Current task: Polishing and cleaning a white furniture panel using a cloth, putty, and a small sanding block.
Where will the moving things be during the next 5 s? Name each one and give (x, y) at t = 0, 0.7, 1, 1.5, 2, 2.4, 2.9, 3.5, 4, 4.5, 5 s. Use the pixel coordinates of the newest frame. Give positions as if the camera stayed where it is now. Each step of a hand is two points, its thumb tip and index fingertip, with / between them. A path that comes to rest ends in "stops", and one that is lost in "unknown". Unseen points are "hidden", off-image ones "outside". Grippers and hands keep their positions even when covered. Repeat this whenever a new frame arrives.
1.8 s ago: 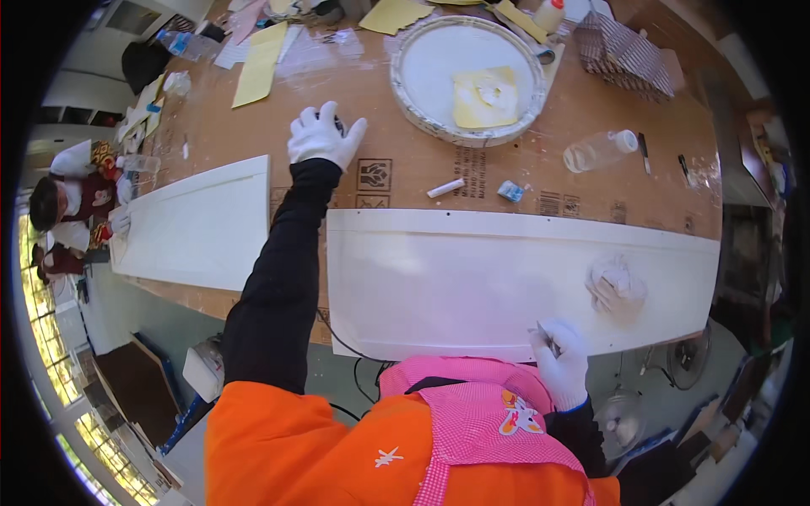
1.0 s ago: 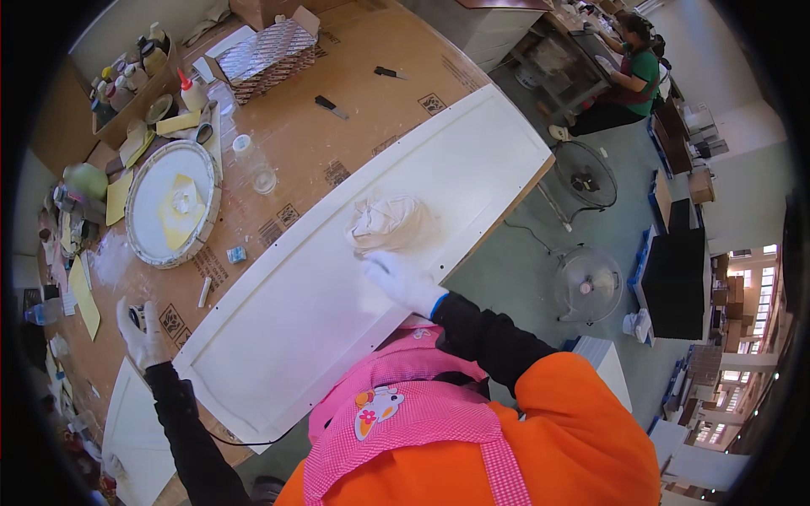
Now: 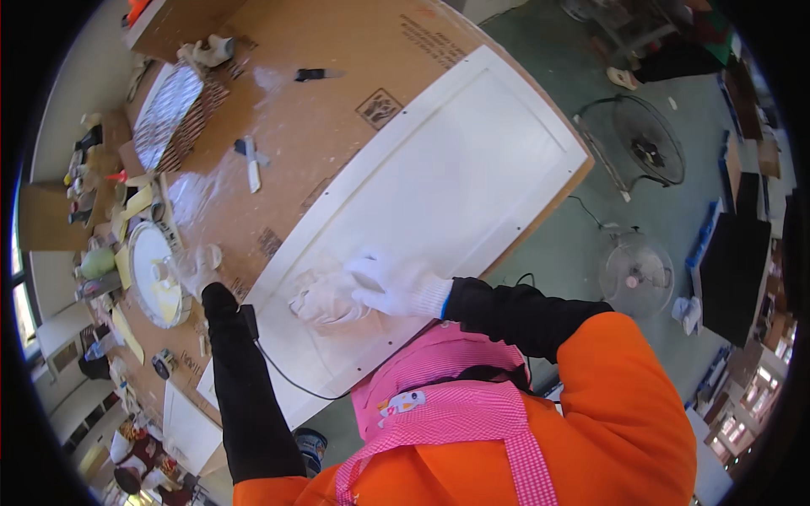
clear plastic bottle with white cap: (190, 267) (221, 367) (255, 384) (280, 389) (422, 302) (479, 263) (512, 249) (516, 246) (505, 251) (493, 261) (496, 261)
white cloth rag: (334, 301) (468, 127) (297, 260) (441, 97) (462, 67) (462, 92) (509, 131) (558, 171) (557, 178) (559, 170) (561, 194)
left hand: (197, 252)/(183, 256) (257, 354)/(231, 342) (301, 367)/(268, 352) (319, 371)/(288, 354) (438, 302)/(404, 284) (474, 275)/(455, 258) (489, 277)/(475, 256) (491, 273)/(465, 252) (486, 274)/(468, 252) (479, 279)/(466, 257) (486, 281)/(465, 259)
right hand: (355, 296)/(347, 273) (447, 130)/(456, 105) (297, 282)/(276, 263) (426, 98)/(431, 78) (452, 70)/(460, 56) (460, 97)/(464, 75) (512, 132)/(518, 109) (564, 175)/(567, 156) (564, 182)/(569, 159) (569, 180)/(570, 155) (566, 197)/(574, 175)

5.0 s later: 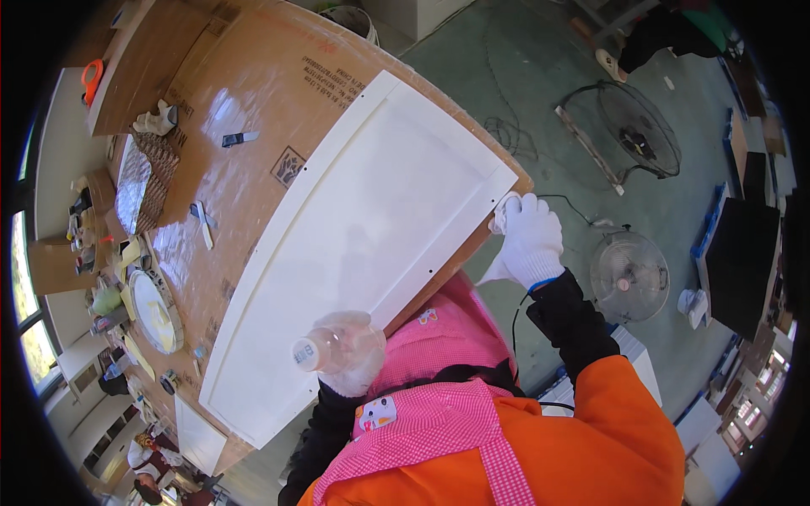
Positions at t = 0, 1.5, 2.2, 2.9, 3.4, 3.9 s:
clear plastic bottle with white cap: (335, 347) (366, 407) (322, 463) (287, 460) (270, 467) (273, 464)
white cloth rag: (504, 223) (358, 287) (262, 415) (228, 403) (263, 434) (266, 437)
left hand: (379, 338)/(355, 319) (384, 408)/(359, 386) (332, 466)/(311, 456) (293, 461)/(279, 454) (277, 471)/(264, 461) (279, 469)/(267, 458)
right hand: (507, 228)/(516, 202) (361, 295)/(343, 277) (266, 421)/(257, 414) (235, 408)/(223, 403) (270, 438)/(261, 437) (270, 437)/(262, 437)

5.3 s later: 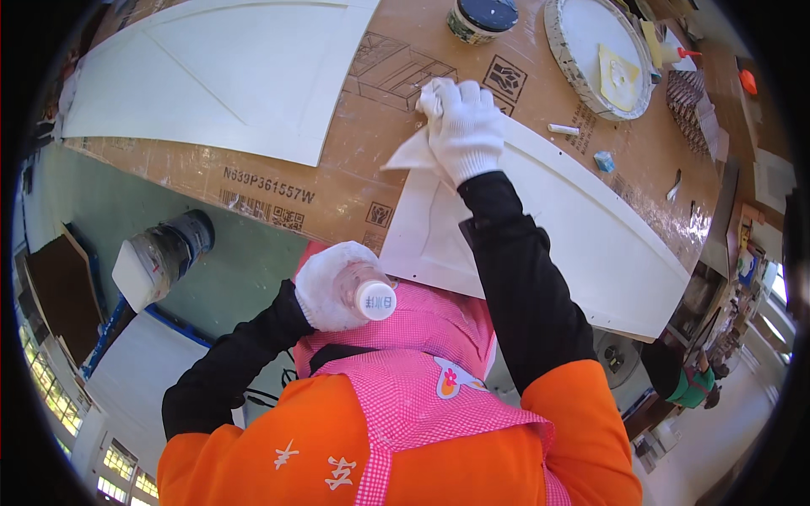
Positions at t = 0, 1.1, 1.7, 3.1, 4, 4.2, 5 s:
clear plastic bottle with white cap: (363, 290) (369, 187) (405, 209) (371, 168) (359, 159) (353, 160) (322, 147)
white cloth rag: (430, 116) (434, 176) (465, 194) (438, 120) (480, 144) (579, 213) (633, 249)
left hand: (378, 312)/(376, 270) (385, 235)/(374, 197) (419, 200)/(421, 208) (397, 174)/(380, 125) (389, 162)/(367, 123) (384, 163)/(366, 123) (375, 157)/(349, 112)
right hand: (437, 110)/(440, 95) (446, 169)/(447, 152) (468, 199)/(474, 184) (444, 95)/(462, 91) (505, 122)/(507, 115) (593, 189)/(596, 190) (657, 242)/(658, 247)

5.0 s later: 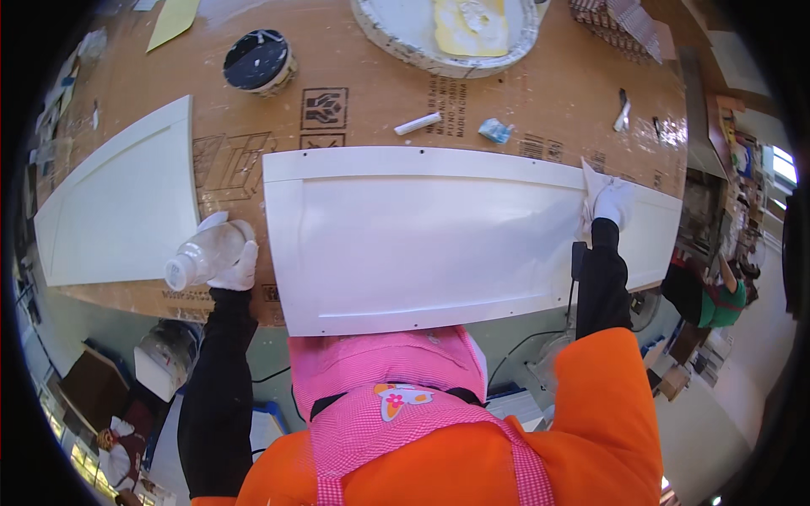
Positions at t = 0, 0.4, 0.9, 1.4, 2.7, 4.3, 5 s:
clear plastic bottle with white cap: (210, 254) (211, 252) (217, 247) (205, 209) (218, 208) (224, 201) (225, 203)
white cloth rag: (595, 196) (366, 192) (361, 295) (582, 136) (537, 103) stops
small blue sanding block: (495, 130) (495, 130) (495, 130) (495, 130) (486, 16) hidden (496, 9)
yellow paper with white putty: (471, 25) (471, 25) (471, 25) (471, 25) (471, 25) (502, 7) (484, 20)
left hand: (256, 239)/(220, 210) (256, 245)/(218, 215) (258, 240)/(220, 213) (250, 197)/(214, 183) (254, 187)/(215, 182) stops
right hand: (620, 179)/(625, 184) (369, 173)/(367, 154) (334, 323)/(324, 308) (552, 137)/(567, 121) (481, 26)/(486, 7) (500, 9)/outside (489, 15)/(498, 6)

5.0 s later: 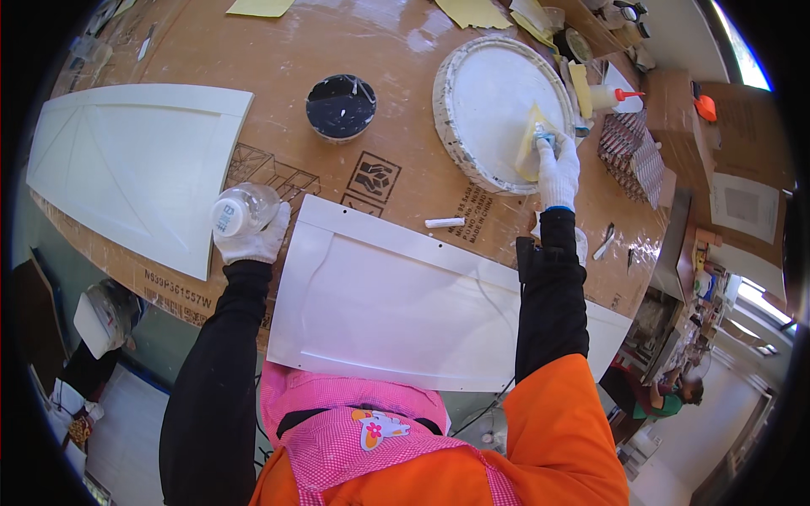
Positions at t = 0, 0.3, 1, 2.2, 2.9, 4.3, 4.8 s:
clear plastic bottle with white cap: (244, 210) (244, 210) (244, 206) (246, 207) (252, 190) (294, 180) (287, 180)
small blue sanding block: (545, 137) (547, 141) (559, 166) (514, 136) (465, 211) (355, 242) (346, 260)
left hand: (283, 210)/(244, 189) (284, 210)/(243, 189) (283, 207)/(242, 188) (284, 207)/(242, 187) (286, 201)/(244, 181) (299, 208)/(272, 186) (294, 207)/(264, 183)
right hand: (537, 140)/(548, 132) (543, 142)/(548, 131) (571, 169)/(552, 159) (505, 150)/(507, 134) (487, 210)/(448, 195) (348, 254)/(358, 232) (342, 266)/(349, 243)

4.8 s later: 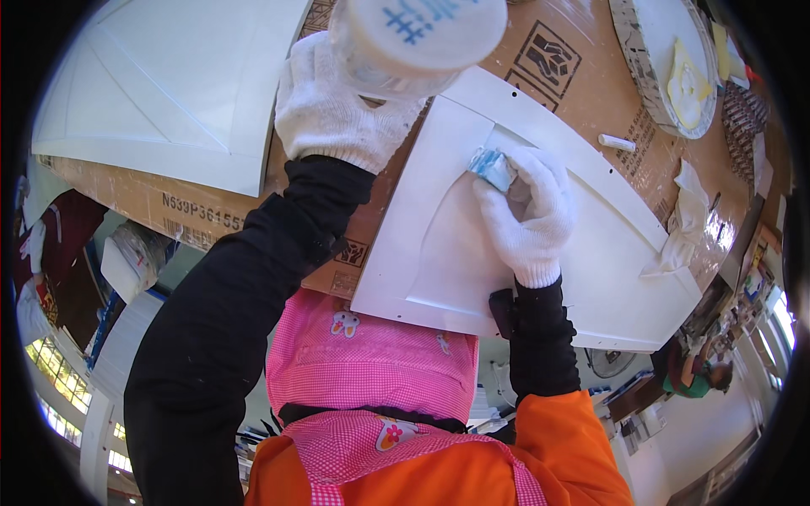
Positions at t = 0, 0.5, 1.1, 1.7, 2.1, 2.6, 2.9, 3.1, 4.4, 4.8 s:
clear plastic bottle with white cap: (405, 40) (390, 33) (393, 30) (400, 34) (401, 36) (394, 38) (392, 38) (387, 41) (387, 52) (386, 59)
small blue sanding block: (492, 168) (513, 162) (514, 141) (506, 138) (508, 150) (485, 171) (457, 219) (475, 181) (477, 165) (441, 228)
left hand: (413, 81)/(364, 42) (417, 76)/(357, 31) (410, 74)/(358, 31) (415, 73)/(360, 27) (422, 77)/(364, 28) (416, 75)/(353, 31) (416, 68)/(350, 23) (423, 74)/(360, 33) (417, 74)/(357, 17) (414, 70)/(366, 19)
right hand: (484, 176)/(506, 144) (494, 181)/(517, 150) (498, 158)/(515, 127) (496, 162)/(519, 130) (487, 174)/(512, 143) (472, 193)/(493, 165) (444, 233)/(460, 203) (465, 200)/(486, 169) (468, 194)/(481, 162) (442, 243)/(442, 215)

